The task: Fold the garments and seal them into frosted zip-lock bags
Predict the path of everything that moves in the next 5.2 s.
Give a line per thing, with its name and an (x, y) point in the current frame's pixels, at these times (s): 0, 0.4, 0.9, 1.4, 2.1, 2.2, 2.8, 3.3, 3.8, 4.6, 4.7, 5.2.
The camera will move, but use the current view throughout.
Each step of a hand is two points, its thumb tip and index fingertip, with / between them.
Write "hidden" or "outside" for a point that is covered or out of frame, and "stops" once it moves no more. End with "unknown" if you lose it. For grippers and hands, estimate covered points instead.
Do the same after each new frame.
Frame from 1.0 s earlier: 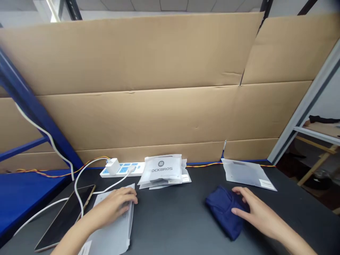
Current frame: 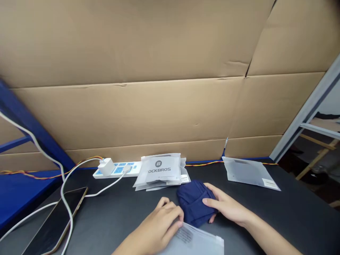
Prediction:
navy blue garment: (195, 203) (193, 209) (193, 211) (196, 221) (195, 221) (196, 223) (192, 231) (188, 241) (182, 249) (173, 234) (173, 234) (182, 244)
frosted zip-lock bag: (192, 244) (189, 245) (178, 240) (165, 237) (165, 232) (165, 231) (164, 238) (162, 239) (163, 238) (173, 224) (173, 226) (182, 236)
left hand: (180, 222)/(181, 227) (183, 220)/(176, 222) (177, 208)/(177, 206) (170, 195)/(171, 199) (166, 201)/(161, 211) (168, 200)/(163, 210) (175, 202)/(166, 213) (174, 201)/(163, 212) (173, 199)/(166, 211) (160, 185)/(161, 191) (160, 187)/(159, 197) (160, 188)/(160, 208)
right hand: (203, 199)/(198, 186) (204, 215)/(194, 198) (198, 212)/(192, 195) (199, 220)/(191, 208) (199, 224)/(191, 203) (200, 229)/(191, 209) (193, 241)/(190, 219) (186, 248)/(186, 230) (180, 243)/(188, 237) (195, 212)/(191, 202) (197, 203)/(195, 200) (201, 210)/(199, 210)

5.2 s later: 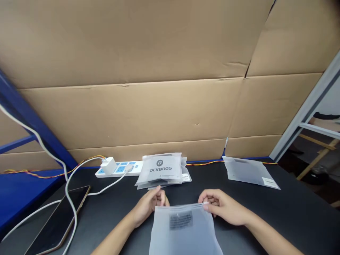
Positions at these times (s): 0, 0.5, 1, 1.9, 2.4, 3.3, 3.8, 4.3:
navy blue garment: (183, 239) (190, 239) (197, 239) hidden hidden hidden hidden hidden
frosted zip-lock bag: (183, 232) (187, 246) (195, 233) (173, 177) (160, 163) (156, 163) stops
left hand: (162, 186)/(162, 206) (189, 223)/(187, 233) (174, 222)/(170, 228) (153, 184)/(173, 168) (167, 172)/(169, 158) (178, 232)/(189, 212) stops
right hand: (202, 206)/(200, 207) (187, 235)/(185, 219) (203, 192)/(208, 192) (206, 184)/(206, 185) (205, 189)/(204, 191) (203, 197)/(197, 186) (204, 197)/(197, 186) unknown

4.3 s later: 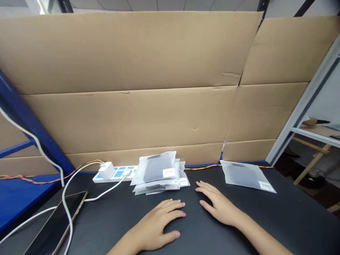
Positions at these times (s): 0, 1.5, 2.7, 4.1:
frosted zip-lock bag: (246, 176) (230, 195) (180, 235) (178, 244)
navy blue garment: hidden hidden (179, 239) (207, 213)
left hand: (178, 238)/(188, 217) (178, 225)/(185, 215) (165, 193)/(161, 201) (172, 207)/(172, 213)

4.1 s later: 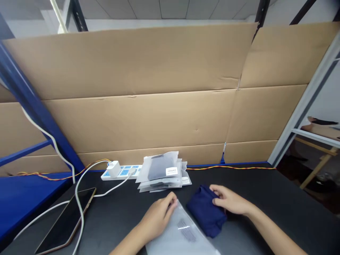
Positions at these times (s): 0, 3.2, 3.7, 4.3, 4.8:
frosted zip-lock bag: (180, 236) (112, 210) stops
navy blue garment: (207, 210) (192, 237) (193, 237) (195, 237) (192, 229)
right hand: (214, 203)/(213, 200) (250, 245)/(248, 250) unknown

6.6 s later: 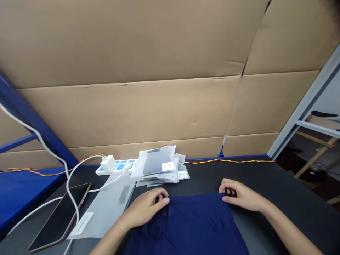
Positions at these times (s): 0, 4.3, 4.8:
frosted zip-lock bag: (105, 207) (141, 246) (177, 238)
navy blue garment: (190, 225) (219, 196) (214, 185)
left hand: (167, 199)/(168, 199) outside/(185, 233) (179, 209)/(179, 213)
right hand: (223, 198)/(222, 197) (223, 190)/(223, 184) (216, 181)/(215, 179)

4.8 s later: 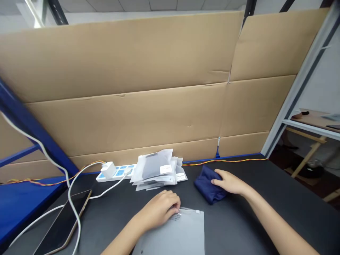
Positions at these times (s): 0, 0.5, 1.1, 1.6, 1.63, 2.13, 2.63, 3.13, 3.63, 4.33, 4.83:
frosted zip-lock bag: (174, 235) (182, 228) (180, 231) (173, 234) (173, 234) (164, 229) (163, 230) (166, 230) (160, 230) (164, 231) (164, 229)
navy blue garment: (210, 185) (199, 186) (194, 191) (196, 207) (197, 209) (192, 211) (191, 214) (190, 217) (182, 223) (174, 234) (161, 235)
left hand: (177, 210)/(178, 213) (175, 215)/(179, 208) (174, 207)/(177, 211) (178, 212)/(175, 209) (179, 212)/(175, 208) (172, 205)/(172, 198) (171, 197)/(172, 197) (171, 194)/(171, 195) (170, 192)/(169, 194) (173, 194)/(173, 195) (173, 193)/(172, 194)
right hand: (212, 181)/(211, 179) (202, 183)/(198, 181) (198, 193)/(192, 180) (200, 214)/(187, 198) (199, 214)/(187, 198) (196, 217)/(185, 202) unknown

